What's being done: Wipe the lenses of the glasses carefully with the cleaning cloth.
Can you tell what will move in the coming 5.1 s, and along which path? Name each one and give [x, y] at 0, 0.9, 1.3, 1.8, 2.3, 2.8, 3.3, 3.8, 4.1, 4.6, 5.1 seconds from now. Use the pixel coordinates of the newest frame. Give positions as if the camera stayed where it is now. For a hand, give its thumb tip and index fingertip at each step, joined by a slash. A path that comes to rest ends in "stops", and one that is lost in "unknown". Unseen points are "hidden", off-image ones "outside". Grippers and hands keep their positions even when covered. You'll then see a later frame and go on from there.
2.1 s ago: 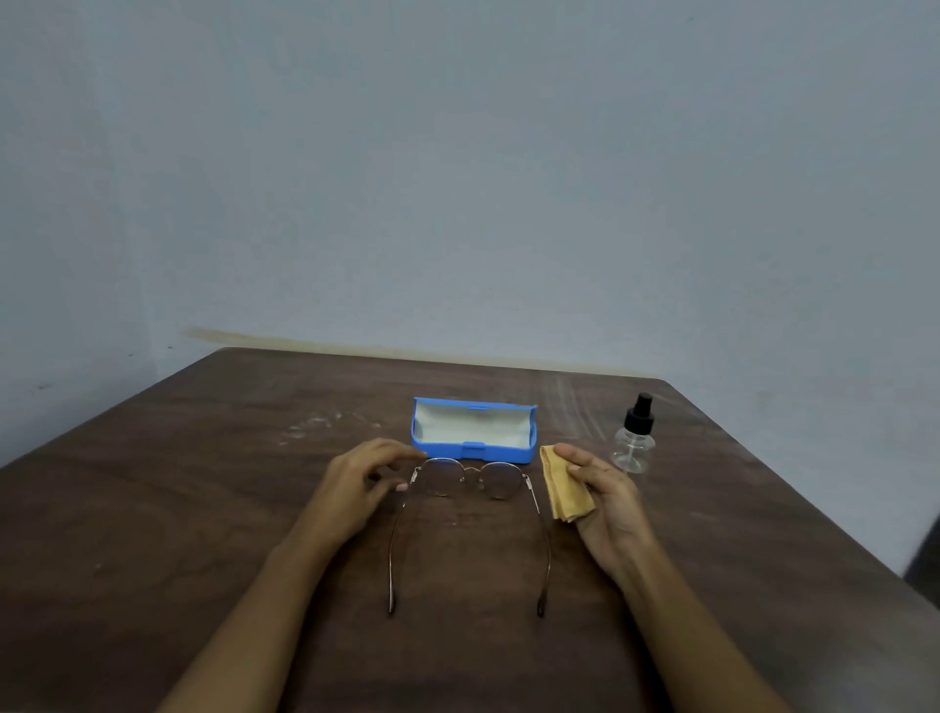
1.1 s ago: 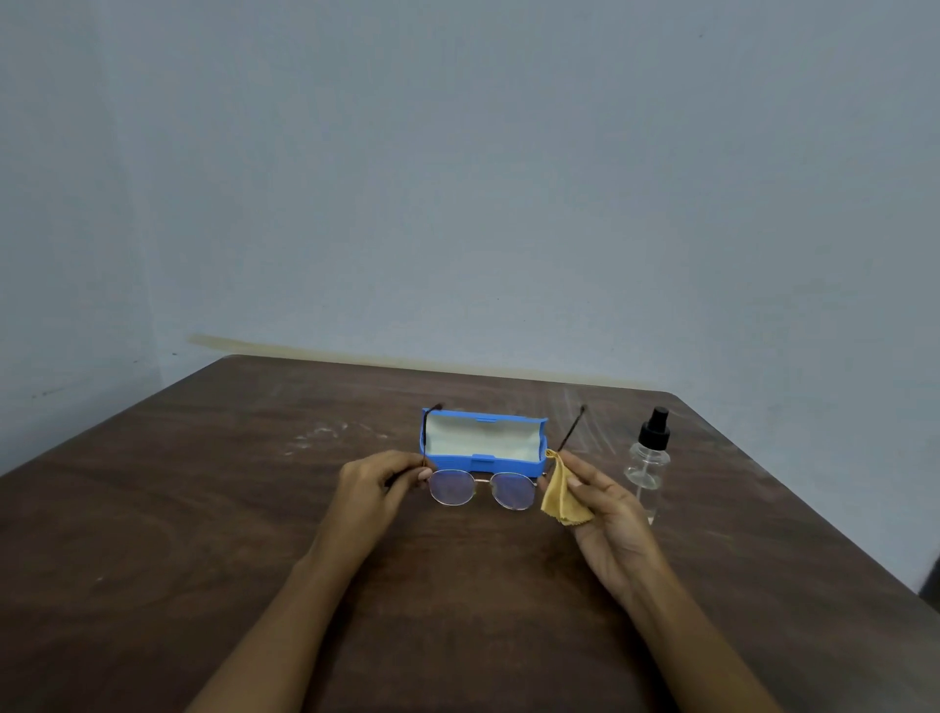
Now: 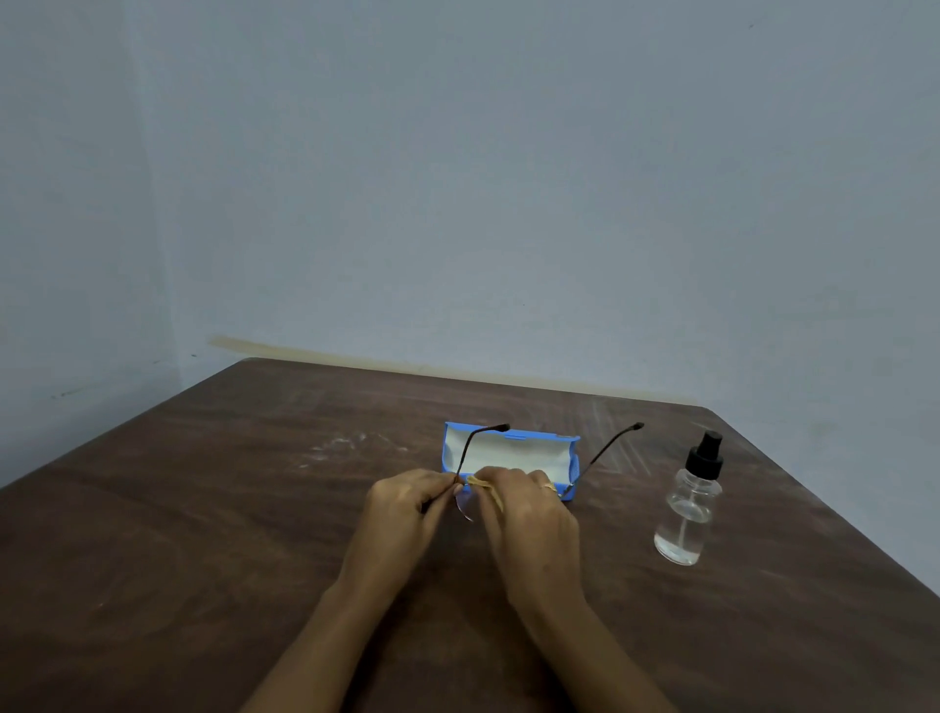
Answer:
metal-framed glasses: [492, 485] [509, 501] [498, 491] [508, 499] [503, 495] [507, 494] [485, 489] [481, 493] [477, 489] [487, 488] [468, 497]
yellow cleaning cloth: [486, 488] [460, 502] [474, 503] [467, 499] [479, 506] [466, 496] [517, 487] [504, 497] [507, 502] [507, 490] [495, 518]
left hand: [451, 492]/[459, 481] [440, 492]/[457, 482] [420, 497]/[449, 477] [438, 498]/[462, 481] [427, 497]/[458, 481] [443, 491]/[460, 480] [409, 492]/[432, 468] [405, 487]/[424, 473] [400, 486]/[423, 470] [401, 501]/[435, 470] [382, 493]/[410, 462]
right hand: [460, 492]/[478, 486] [468, 531]/[445, 515] [481, 532]/[466, 525] [468, 529]/[449, 514] [489, 503]/[462, 489] [469, 531]/[452, 517] [520, 509]/[510, 490] [502, 494]/[490, 484] [518, 501]/[497, 494] [513, 517]/[497, 508] [516, 527]/[492, 522]

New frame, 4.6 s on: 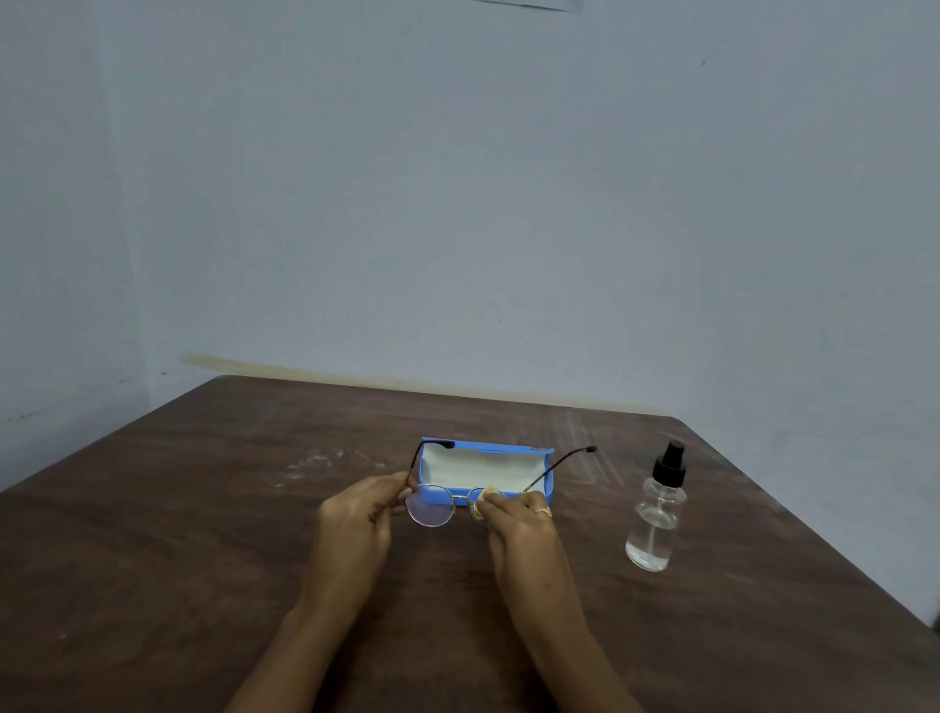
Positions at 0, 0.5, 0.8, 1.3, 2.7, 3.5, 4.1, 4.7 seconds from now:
metal-framed glasses: [463, 500] [444, 510] [451, 500] [448, 511] [447, 494] [448, 455] [440, 429] [437, 440]
yellow cleaning cloth: [482, 501] [470, 529] [486, 509] [468, 516] [492, 506] [506, 502] [417, 438] [405, 475]
left hand: [377, 515]/[411, 484] [358, 508]/[386, 476] [364, 509]/[402, 477] [368, 507]/[397, 476] [364, 493]/[387, 467] [379, 476]/[389, 469] stops
right hand: [488, 528]/[472, 519] [491, 537]/[467, 534] [491, 508]/[472, 502] [488, 527]/[462, 518] [512, 511]/[487, 494] [501, 499]/[501, 484] [431, 456]/[420, 431] [416, 488]/[407, 467]

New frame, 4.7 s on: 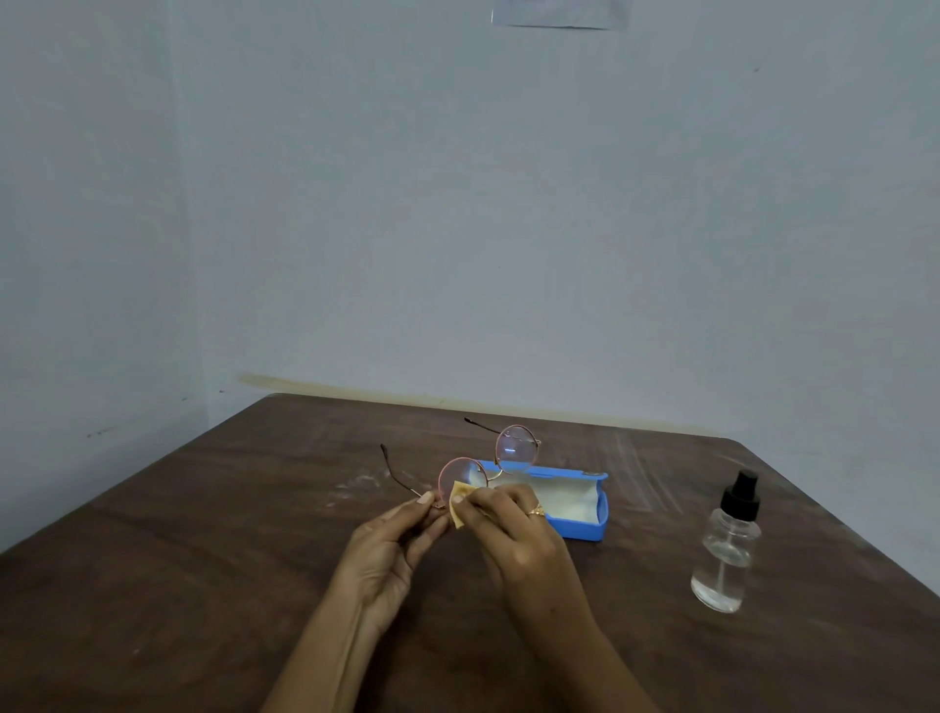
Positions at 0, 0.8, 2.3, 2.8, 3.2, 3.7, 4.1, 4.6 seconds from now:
metal-framed glasses: [491, 466] [487, 457] [508, 479] [500, 475] [510, 489] [496, 472] [513, 504] [508, 498]
yellow cleaning cloth: [460, 501] [465, 497] [465, 495] [559, 452] [534, 464] [532, 474] [555, 464] [521, 474]
left hand: [431, 501]/[445, 502] [436, 500]/[444, 501] [444, 507]/[461, 506] [435, 505]/[451, 507] [440, 513]/[457, 513] [432, 509]/[447, 511] [445, 519]/[461, 527] [441, 518]/[456, 521]
right hand: [471, 516]/[461, 493] [476, 507]/[468, 491] [471, 513]/[460, 492] [565, 471]/[561, 445] [538, 488]/[534, 456] [544, 500]/[534, 473] [558, 491]/[557, 462] [527, 507]/[525, 472]

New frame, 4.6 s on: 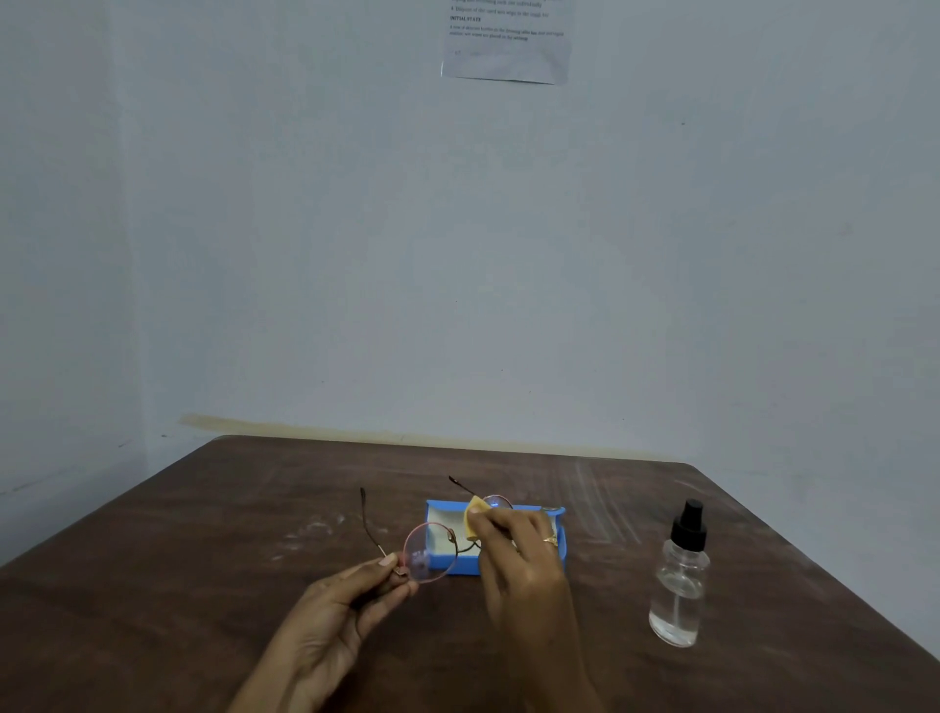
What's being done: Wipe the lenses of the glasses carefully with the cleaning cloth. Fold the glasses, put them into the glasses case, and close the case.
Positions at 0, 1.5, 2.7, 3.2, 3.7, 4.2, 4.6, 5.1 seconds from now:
metal-framed glasses: [461, 542] [461, 537] [449, 529] [494, 586] [501, 603] [500, 606] stops
yellow cleaning cloth: [474, 516] [501, 514] [537, 581] [672, 696] outside outside stops
left hand: [392, 568]/[406, 571] [389, 563]/[402, 563] [380, 549]/[391, 540] [416, 582]/[426, 557] [422, 586]/[430, 562] [423, 587]/[433, 562] [423, 584]/[431, 559] [424, 583]/[440, 559]
right hand: [481, 551]/[478, 514] [508, 549]/[505, 509] [536, 545]/[531, 527] [619, 625]/[636, 596] [656, 653]/[662, 621] [647, 605]/[647, 586] [573, 583]/[573, 546] [572, 593]/[556, 567]

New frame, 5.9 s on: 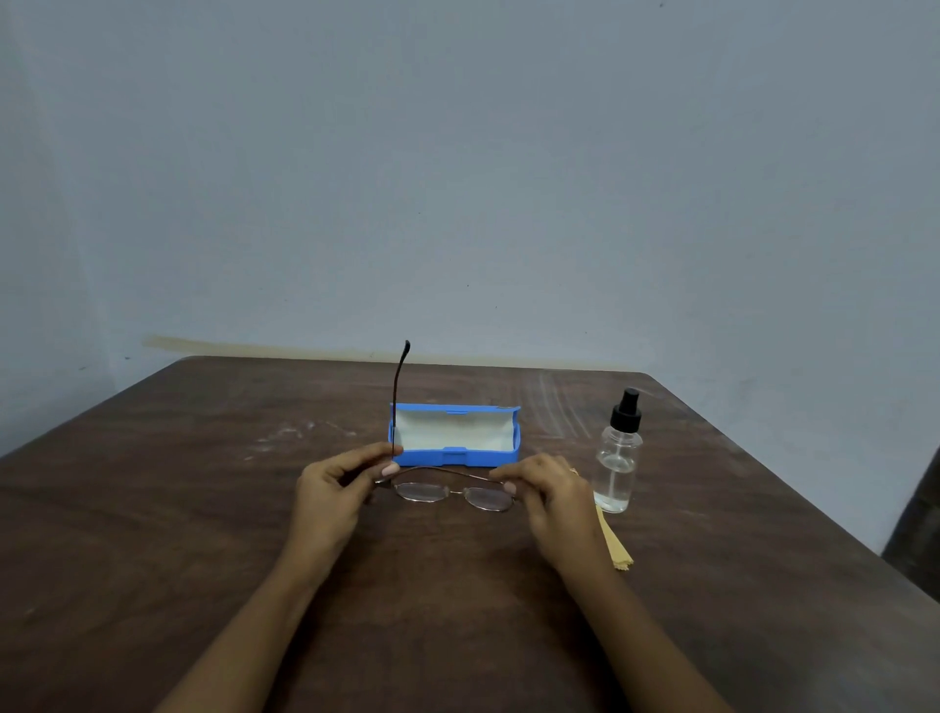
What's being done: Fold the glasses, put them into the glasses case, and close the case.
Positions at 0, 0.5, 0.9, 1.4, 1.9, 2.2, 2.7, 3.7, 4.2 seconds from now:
left hand: [393, 467]/[393, 435] [390, 468]/[389, 433] [393, 476]/[404, 452] [388, 481]/[409, 462] [397, 475]/[409, 467] [388, 471]/[399, 453] [383, 468]/[392, 460] [390, 494]/[394, 492] [388, 498]/[391, 494]
right hand: [509, 477]/[490, 468] [515, 492]/[491, 482] [526, 491]/[495, 469] [518, 492]/[498, 468] [506, 489]/[494, 473] [508, 487]/[492, 473] [513, 472]/[492, 472] [504, 491]/[515, 490] [512, 500]/[503, 495]

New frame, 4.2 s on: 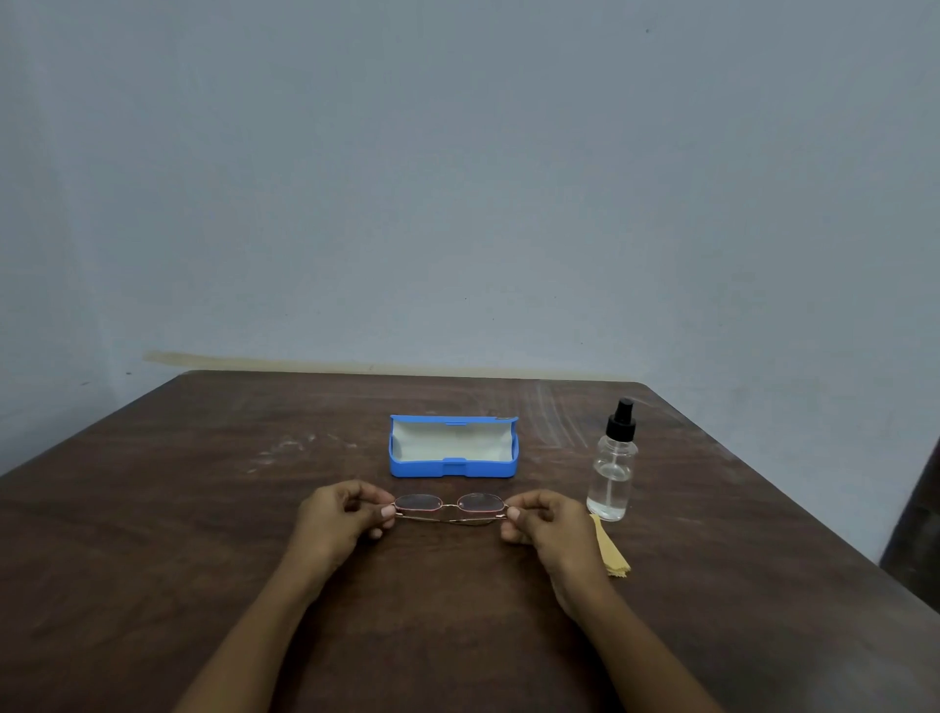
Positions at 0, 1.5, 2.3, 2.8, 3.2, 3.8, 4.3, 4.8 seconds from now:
yellow cleaning cloth: [609, 550] [609, 550] [601, 545] [612, 541] [607, 542] [583, 485] [498, 465] [461, 445]
left hand: [390, 508]/[393, 503] [406, 484]/[410, 474] [588, 549]/[595, 528] [588, 519]/[593, 510] [585, 495]/[588, 497] [515, 428]/[532, 437] [450, 437]/[442, 442] [407, 428]/[404, 427]
right hand: [511, 508]/[503, 504] [526, 488]/[513, 474] [622, 536]/[594, 530] [629, 534]/[596, 511] [595, 522]/[601, 499] [592, 511]/[593, 516] [537, 469]/[537, 462] [514, 441]/[509, 443]

